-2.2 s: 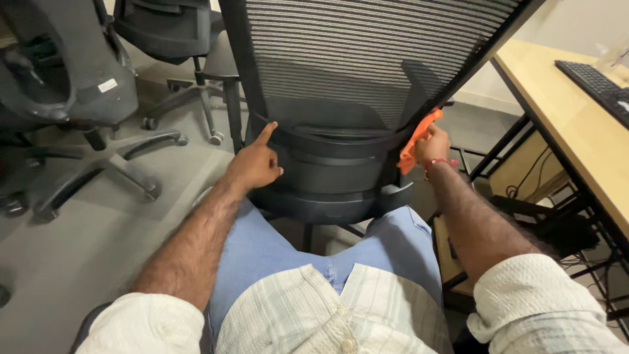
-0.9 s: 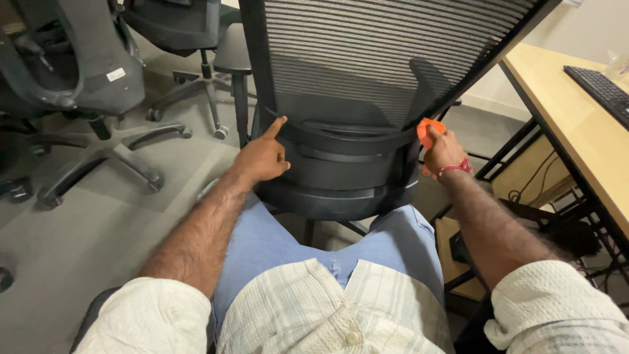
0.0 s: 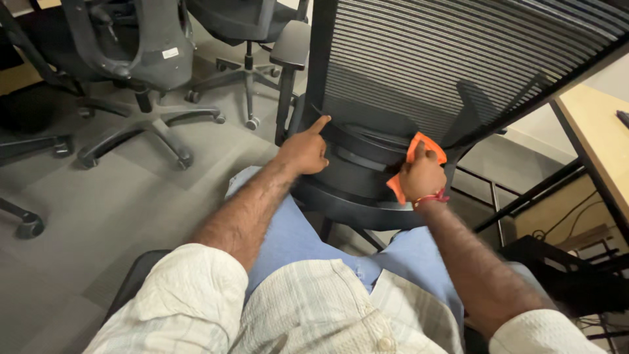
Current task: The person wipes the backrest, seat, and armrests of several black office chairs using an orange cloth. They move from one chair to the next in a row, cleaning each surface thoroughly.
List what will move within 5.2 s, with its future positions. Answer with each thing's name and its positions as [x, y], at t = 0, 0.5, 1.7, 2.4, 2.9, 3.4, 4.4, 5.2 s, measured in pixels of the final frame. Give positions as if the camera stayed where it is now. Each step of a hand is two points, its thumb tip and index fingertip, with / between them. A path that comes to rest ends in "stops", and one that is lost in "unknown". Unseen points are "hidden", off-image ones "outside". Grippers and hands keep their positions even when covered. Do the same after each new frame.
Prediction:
orange cloth: [417, 159] [354, 138] [321, 99] [316, 96] [312, 97] [341, 108] [437, 180] outside
black mesh-back office chair: [378, 128] [378, 128] [378, 128] [378, 128] [378, 128] [378, 128] [378, 128] [406, 212]
left hand: [323, 164]/[319, 161] [319, 150]/[320, 138] [299, 158]/[297, 149] [299, 163]/[296, 151] [294, 162]/[291, 149] [293, 164]/[290, 153] [343, 186]/[358, 149] outside
right hand: [407, 165]/[422, 141] [349, 140]/[344, 120] [320, 116]/[318, 102] [324, 122]/[315, 93] [320, 115]/[310, 91] [347, 121]/[341, 106] [445, 192]/[443, 177] outside

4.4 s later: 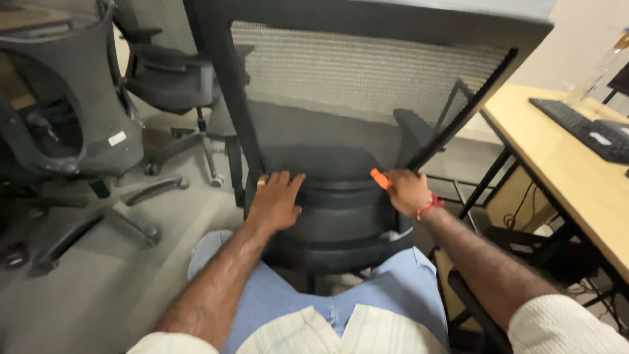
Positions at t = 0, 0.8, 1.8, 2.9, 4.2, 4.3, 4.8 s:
orange cloth: [381, 179] [482, 60] [516, 63] [493, 53] [497, 113] [455, 91] [287, 24]
black mesh-back office chair: [334, 167] [327, 200] [324, 194] [341, 180] [344, 220] [345, 219] [348, 214]
left hand: [299, 211]/[302, 174] [300, 34]/outside [254, 36]/outside [272, 30]/outside [270, 55]/[274, 22] [273, 54]/[274, 19] [261, 71]/[260, 21]
right hand: [391, 187]/[385, 175] [491, 54]/[505, 27] [548, 16]/[510, 40] [504, 20]/[484, 33] [531, 31]/[498, 63] [459, 26]/[456, 54] [292, 71]/[304, 8]

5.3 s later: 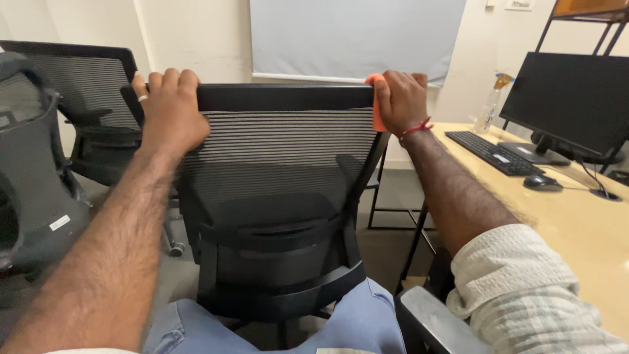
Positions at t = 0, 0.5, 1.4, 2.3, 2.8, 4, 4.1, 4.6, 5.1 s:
orange cloth: [377, 100] [372, 152] [397, 82] [328, 138] [322, 156] [279, 127] [275, 125] [236, 115] [14, 163]
black mesh-back office chair: [277, 208] [285, 207] [297, 203] [277, 131] [291, 144] [292, 137] [286, 139] hidden hidden
left hand: [188, 112]/[193, 86] [199, 116]/[198, 90] [195, 118]/[193, 109] [232, 120]/[228, 116] [248, 151]/[243, 136] [262, 156]/[265, 140] [237, 199]/[238, 187] outside unknown
right hand: [379, 76]/[370, 87] [394, 130]/[388, 127] [415, 69]/[394, 75] [322, 142]/[334, 142] [311, 159]/[330, 161] [271, 135]/[281, 134] [270, 132]/[276, 130] [238, 112]/[233, 118] [14, 139]/outside

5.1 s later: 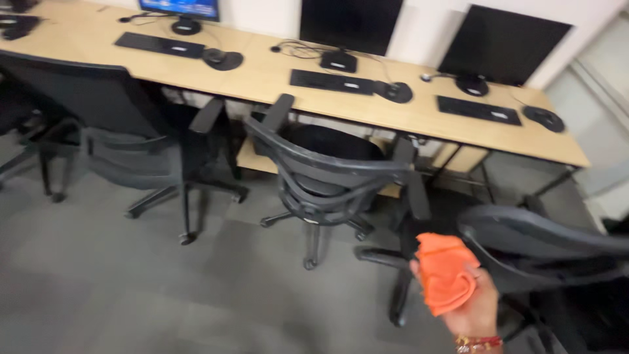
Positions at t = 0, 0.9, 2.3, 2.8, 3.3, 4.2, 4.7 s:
orange cloth: [445, 271] [258, 147] [262, 133] [220, 117] [208, 114] [279, 131] [230, 117]
right hand: [469, 264]/[441, 242] [258, 129]/[254, 140] [225, 130]/[228, 134] [224, 115]/[217, 119] [205, 108]/[204, 116] [271, 128]/[276, 138] [222, 115]/[226, 120]

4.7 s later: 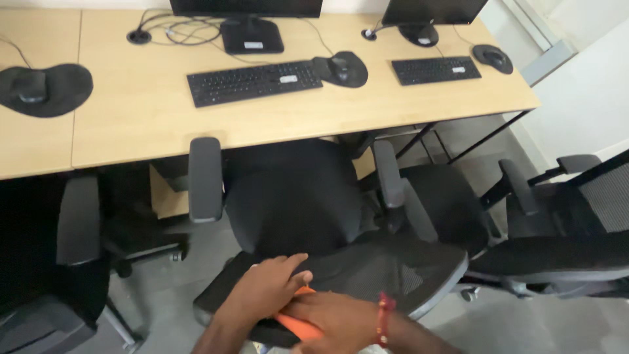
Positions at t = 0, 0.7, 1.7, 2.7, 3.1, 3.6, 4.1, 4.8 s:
orange cloth: [298, 317] [284, 305] [376, 234] [269, 252] [317, 239] [219, 250] [286, 250] [299, 241]
left hand: [307, 276]/[303, 258] [278, 277]/[272, 252] [278, 270]/[272, 246] [273, 280]/[267, 264] [267, 281]/[256, 280] [270, 283]/[256, 282] [267, 282]/[257, 278] [268, 265]/[258, 256]
right hand: [299, 346]/[281, 310] [306, 329]/[291, 313] [371, 253]/[355, 242] [271, 260]/[261, 255] [319, 247]/[313, 243] [231, 254]/[213, 255] [287, 249]/[292, 258] [292, 258]/[282, 258]

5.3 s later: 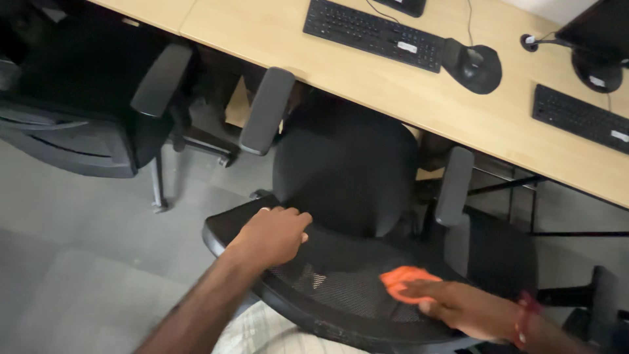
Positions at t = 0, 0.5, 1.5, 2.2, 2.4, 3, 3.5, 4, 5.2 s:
orange cloth: [407, 282] [450, 322] [225, 288] outside outside outside outside outside outside
black mesh-back office chair: [79, 103] [79, 103] [79, 103] [79, 103] [79, 103] [85, 114] [108, 128] [109, 126] [76, 114]
left hand: [305, 238]/[302, 227] [280, 272]/[264, 281] outside outside outside outside outside outside outside
right hand: [414, 303]/[391, 298] [460, 337]/[444, 327] [269, 303]/[245, 258] outside outside outside outside outside outside

